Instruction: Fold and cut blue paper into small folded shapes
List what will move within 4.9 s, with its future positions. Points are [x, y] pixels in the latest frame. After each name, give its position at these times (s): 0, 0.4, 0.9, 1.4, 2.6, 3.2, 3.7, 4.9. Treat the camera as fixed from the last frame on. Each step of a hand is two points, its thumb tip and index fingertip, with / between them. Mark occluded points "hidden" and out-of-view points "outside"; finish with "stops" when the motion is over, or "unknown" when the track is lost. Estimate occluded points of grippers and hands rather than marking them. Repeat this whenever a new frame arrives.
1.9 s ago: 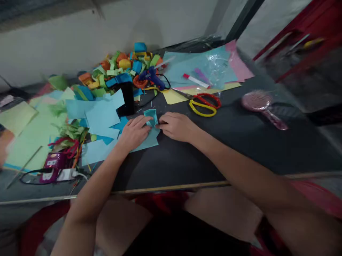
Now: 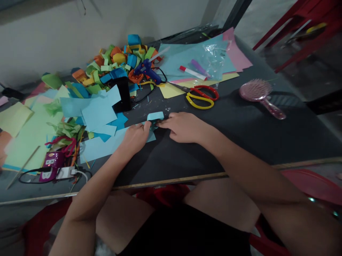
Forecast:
left hand: [144, 130]/[147, 127] [147, 128]/[147, 124] [152, 131]/[147, 123] [153, 126]/[149, 125] [154, 127]/[150, 109] [151, 128]/[148, 124] [151, 128]/[150, 131] [152, 123]/[147, 128]
right hand: [171, 130]/[157, 127] [173, 130]/[160, 123] [169, 128]/[159, 123] [160, 127]/[156, 121] [156, 124]/[151, 110] [157, 122]/[152, 111] [157, 125]/[151, 114] [157, 127]/[150, 110]

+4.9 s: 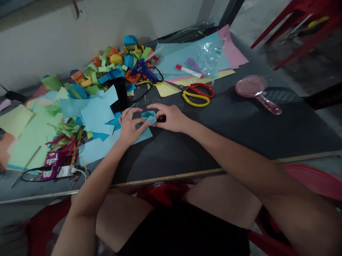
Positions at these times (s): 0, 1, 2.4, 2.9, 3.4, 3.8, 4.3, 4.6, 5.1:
small folded light-blue paper box: [149, 117] [148, 118] [147, 121] [148, 121] [148, 120] [147, 119] [148, 119] [149, 115] [143, 121]
left hand: [149, 121]/[144, 127] [150, 128]/[148, 125] [152, 127]/[148, 130] [152, 128]/[147, 131] [152, 129]/[145, 125] [151, 129]/[147, 125] [144, 124]/[146, 124] [152, 127]/[144, 112] [139, 121]/[141, 112]
right hand: [153, 126]/[147, 109] [153, 123]/[153, 127] [152, 126]/[152, 127] [152, 127]/[155, 129] [153, 128]/[152, 125] [154, 127]/[150, 125] [151, 116]/[150, 115] [153, 112]/[156, 120] [150, 126]/[141, 109]

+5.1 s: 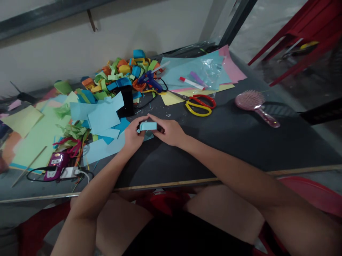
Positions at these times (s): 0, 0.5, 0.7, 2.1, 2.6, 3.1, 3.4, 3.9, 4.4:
small folded light-blue paper box: [148, 127] [165, 117] [161, 117] [153, 105] stops
long light-blue paper strip: [116, 144] [116, 144] [116, 144] [116, 144] [116, 144] [116, 144] [116, 144] [116, 144] [121, 150]
stack of light-blue paper squares: [104, 118] [104, 118] [104, 118] [104, 118] [104, 118] [104, 118] [101, 118] [97, 113] [86, 116]
left hand: [145, 127]/[147, 118] [162, 134]/[149, 109] [159, 125]/[156, 108] [153, 99]/[148, 102] unknown
right hand: [154, 131]/[147, 115] [160, 118]/[153, 115] [160, 121]/[158, 122] [154, 120]/[151, 120] [156, 120]/[152, 121] [155, 121]/[152, 121] [155, 122]/[151, 122] [155, 123]/[152, 123] [151, 138]/[145, 130]

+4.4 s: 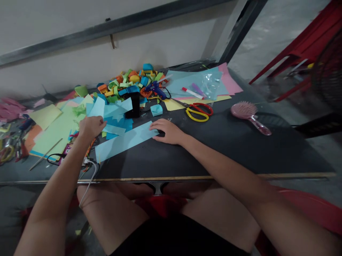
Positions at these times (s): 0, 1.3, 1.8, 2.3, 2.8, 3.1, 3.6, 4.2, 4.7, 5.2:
long light-blue paper strip: [127, 141] [135, 154] [135, 147] [135, 147] [135, 147] [135, 147] [135, 147] [135, 147] [135, 147] [135, 136]
stack of light-blue paper squares: [100, 114] [113, 113] [114, 111] [114, 111] hidden hidden hidden hidden hidden hidden
stack of bright blue paper squares: [120, 127] [120, 127] [120, 128] [117, 115] [109, 105] [119, 109] [121, 107] [110, 104] [118, 102] [122, 106]
left hand: [105, 122]/[102, 124] [112, 122]/[110, 116] [115, 139]/[117, 127] [110, 119]/[110, 122] [96, 98]/[96, 104] [102, 101]/[89, 97] [117, 118]/[118, 110] [99, 104]/[101, 99] [114, 113]/[114, 112] [99, 83]/[96, 84]
right hand: [154, 137]/[149, 130] [158, 142]/[154, 138] [159, 137]/[155, 133] [159, 136]/[155, 132] [159, 136]/[155, 132] [159, 136]/[155, 132] [159, 136]/[155, 132] [159, 136]/[156, 132] [159, 135]/[155, 131] [159, 131]/[158, 127]

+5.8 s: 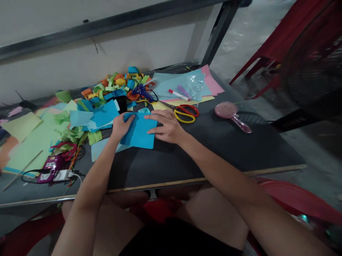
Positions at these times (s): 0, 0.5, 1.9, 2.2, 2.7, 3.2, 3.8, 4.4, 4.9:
bright blue paper square: [139, 130] [136, 134] [145, 137] [147, 137] [146, 136] [145, 123] [146, 121] [141, 117] [137, 139]
left hand: [134, 115]/[132, 118] [133, 120]/[128, 127] [146, 131]/[139, 138] [149, 134]/[135, 138] [149, 133]/[134, 137] [140, 122]/[129, 132] [136, 119]/[138, 123] [131, 118]/[133, 117] [136, 127]/[134, 131]
right hand: [151, 133]/[147, 132] [148, 145]/[142, 149] [149, 125]/[148, 128] [150, 126]/[150, 129] [150, 125]/[149, 127] [156, 117]/[165, 105] [162, 112]/[160, 104] [149, 131]/[143, 132] [150, 144]/[140, 148]

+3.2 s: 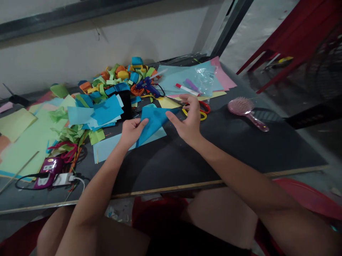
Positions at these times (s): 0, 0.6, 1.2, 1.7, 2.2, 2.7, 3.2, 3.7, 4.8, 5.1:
bright blue paper square: [153, 121] [153, 118] [149, 114] [143, 138] [149, 137] [152, 140] [152, 137] [154, 137] [150, 122] [151, 122]
left hand: [148, 120]/[135, 130] [143, 116]/[143, 121] [137, 115]/[139, 114] [143, 125]/[139, 129] [153, 130]/[149, 135] [155, 128]/[149, 136] [153, 127]/[153, 124] [153, 125]/[154, 126] [140, 114]/[141, 119] [142, 115]/[142, 120]
right hand: [166, 114]/[177, 100] [173, 109]/[169, 99] [158, 130]/[151, 131] [158, 143]/[147, 149] [154, 130]/[155, 132] [157, 128]/[156, 122] [156, 126]/[155, 126] [157, 125]/[157, 127] [165, 116]/[162, 115] [159, 121]/[159, 121]

